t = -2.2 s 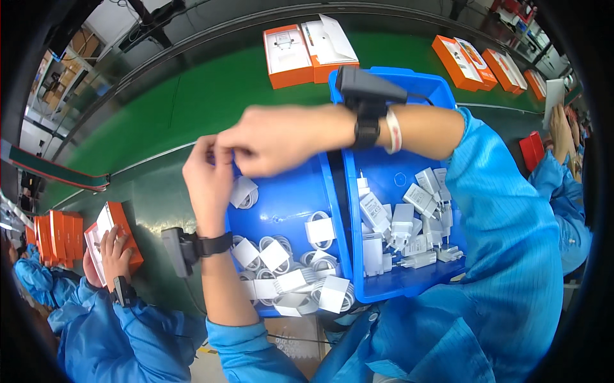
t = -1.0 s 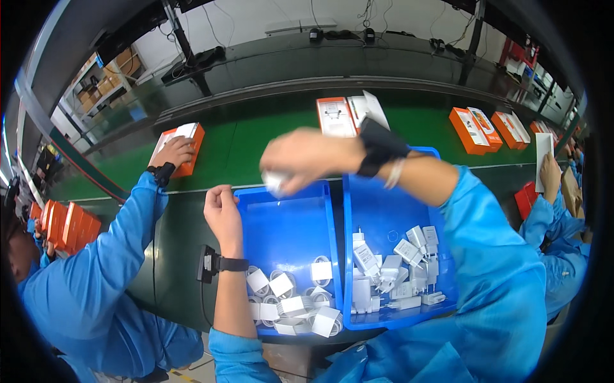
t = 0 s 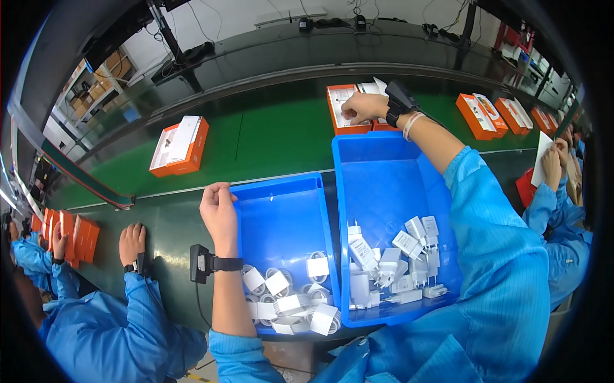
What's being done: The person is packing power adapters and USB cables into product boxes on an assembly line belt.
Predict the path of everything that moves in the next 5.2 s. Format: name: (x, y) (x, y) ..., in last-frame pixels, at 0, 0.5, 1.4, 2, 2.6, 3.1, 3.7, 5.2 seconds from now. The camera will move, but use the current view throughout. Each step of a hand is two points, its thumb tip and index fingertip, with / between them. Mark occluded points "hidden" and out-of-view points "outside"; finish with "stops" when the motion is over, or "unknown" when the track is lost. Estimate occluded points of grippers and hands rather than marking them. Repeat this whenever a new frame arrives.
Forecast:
white power adapter: (415, 229) (415, 229) (409, 228) (382, 190) (391, 191) (352, 3) (226, 111) (247, 120)
left hand: (224, 184)/(230, 186) (224, 184)/(229, 185) (223, 186)/(229, 185) (231, 186)/(236, 187) (253, 188)/(254, 187) (311, 208)/(307, 206) (313, 215)/(307, 216) (235, 193)/(236, 190)
right hand: (353, 123)/(349, 116) (359, 119)/(352, 118) (417, 239)/(401, 219) (391, 199)/(381, 179) (399, 199)/(389, 176) (360, 24)/(342, 3) (229, 113)/(230, 101) (288, 276)/(280, 262)

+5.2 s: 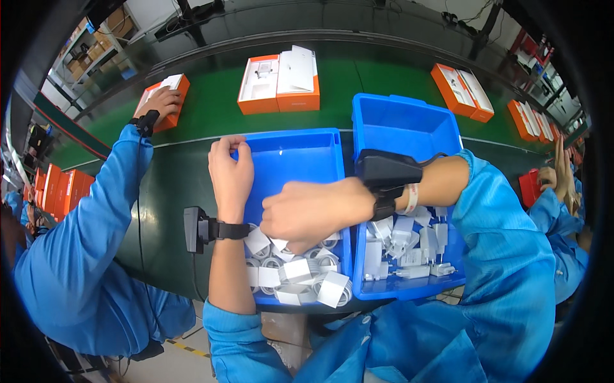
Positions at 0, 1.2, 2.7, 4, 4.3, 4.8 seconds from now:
coiled white USB cable: (284, 247) (288, 89) hidden hidden hidden hidden
white power adapter: (381, 227) (381, 227) (381, 227) (378, 203) (377, 206) (374, 207)
right hand: (296, 239)/(287, 223) (290, 97)/(290, 89) (380, 239)/(361, 207) (381, 224)/(369, 196) (382, 216)/(375, 187) (387, 213)/(375, 187)

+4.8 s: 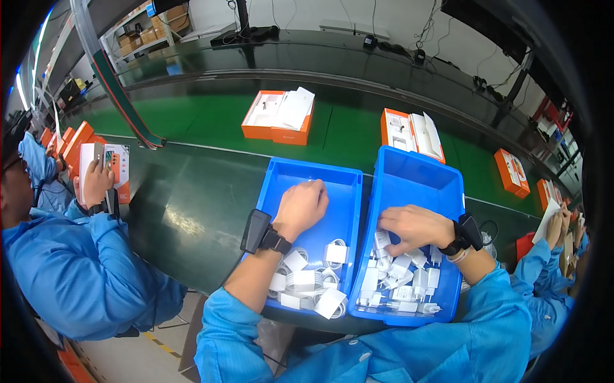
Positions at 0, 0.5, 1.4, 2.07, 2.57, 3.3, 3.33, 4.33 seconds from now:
white power adapter: (383, 239) (385, 75) (295, 98) (307, 117) (307, 117) hidden hidden hidden
coiled white USB cable: (336, 254) (336, 254) (336, 254) (336, 254) (329, 254) (339, 129) (336, 129) hidden
left hand: (323, 194)/(321, 194) (332, 203)/(328, 201) unknown
right hand: (391, 251)/(385, 228) (403, 83)/(390, 58) (302, 102)/(306, 95) (308, 160)/(313, 160) (336, 250)/(333, 243) (340, 131)/(341, 120) (340, 131)/(341, 121) (395, 204)/(394, 194)

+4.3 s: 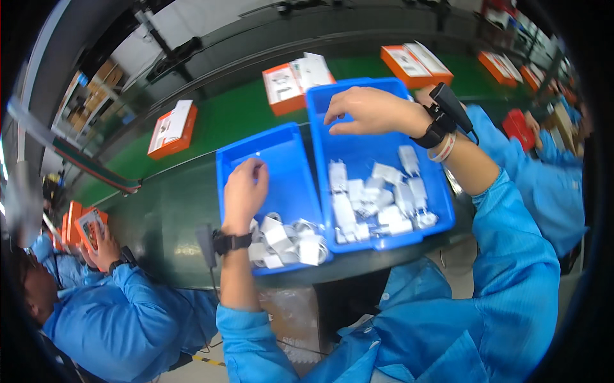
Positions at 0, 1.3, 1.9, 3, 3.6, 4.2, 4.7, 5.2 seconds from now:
white power adapter: (387, 173) (387, 173) (387, 173) (387, 173) (387, 173) (387, 173) (392, 176) (371, 152)
coiled white USB cable: hidden hidden hidden hidden hidden hidden (294, 203) (292, 184)
left hand: (261, 170)/(260, 169) (355, 301)/(357, 297) (381, 263)/(383, 252) (387, 265)/(385, 259) (403, 278)/(401, 267) (320, 265)/(295, 239) (293, 196)/(285, 178) (281, 178)/(282, 174)
right hand: (334, 133)/(331, 125) (408, 251)/(407, 252) (407, 265)/(402, 255) (419, 282)/(413, 275) (435, 265)/(427, 252) (470, 289)/(449, 280) (403, 183)/(379, 174) (379, 156)/(366, 142)

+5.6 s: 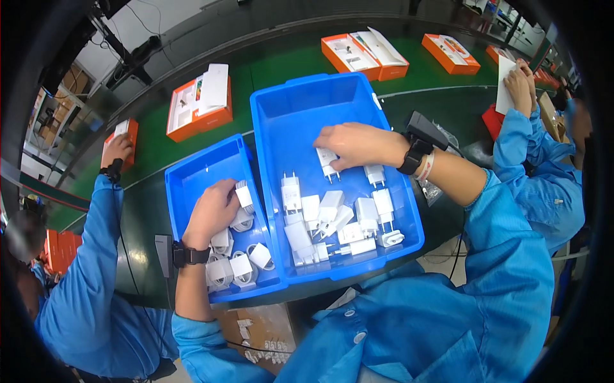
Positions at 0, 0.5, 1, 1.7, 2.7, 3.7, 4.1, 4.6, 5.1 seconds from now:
white power adapter: (328, 160) (311, 113) (206, 75) (222, 79) hidden hidden hidden hidden hidden
coiled white USB cable: (244, 196) (248, 193) (261, 197) (263, 197) (248, 190) (268, 79) (271, 77) hidden hidden
left hand: (235, 192)/(239, 183) (239, 180)/(245, 173) (253, 178)/(249, 180) (256, 178)/(249, 182) (217, 177)/(217, 174) (289, 310)/(278, 309) (299, 307)/(290, 304) (303, 322)/(293, 317) (271, 376)/(270, 375)
right hand: (338, 164)/(321, 147) (323, 120)/(302, 95) (207, 75)/(201, 66) (227, 78)/(221, 72) (258, 185)/(240, 182) (273, 80)/(266, 70) (278, 83)/(271, 75) (270, 70)/(265, 65) unknown

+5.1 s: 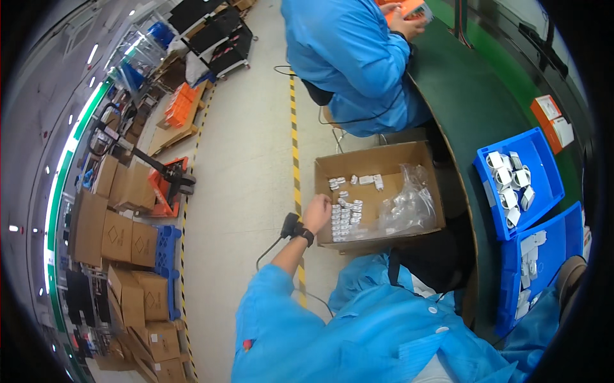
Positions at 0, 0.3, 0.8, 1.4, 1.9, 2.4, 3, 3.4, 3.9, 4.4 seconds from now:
white power adapter: (538, 301) (538, 301) (538, 301) (538, 301) (538, 301) (538, 301) (533, 302) (552, 284) (584, 168) (578, 181)
left hand: (331, 205)/(329, 203) (330, 306)/(322, 301) (318, 343)/(319, 343) (350, 271)/(347, 270) (488, 258)/(490, 254) (557, 235)/(570, 212) (531, 177)/(543, 162) (509, 181)/(518, 170) (505, 184)/(516, 172) (505, 184)/(515, 172)
right hand: (482, 352)/(544, 330) (414, 326)/(420, 289) (402, 282)/(389, 233) (501, 304)/(526, 269) unknown

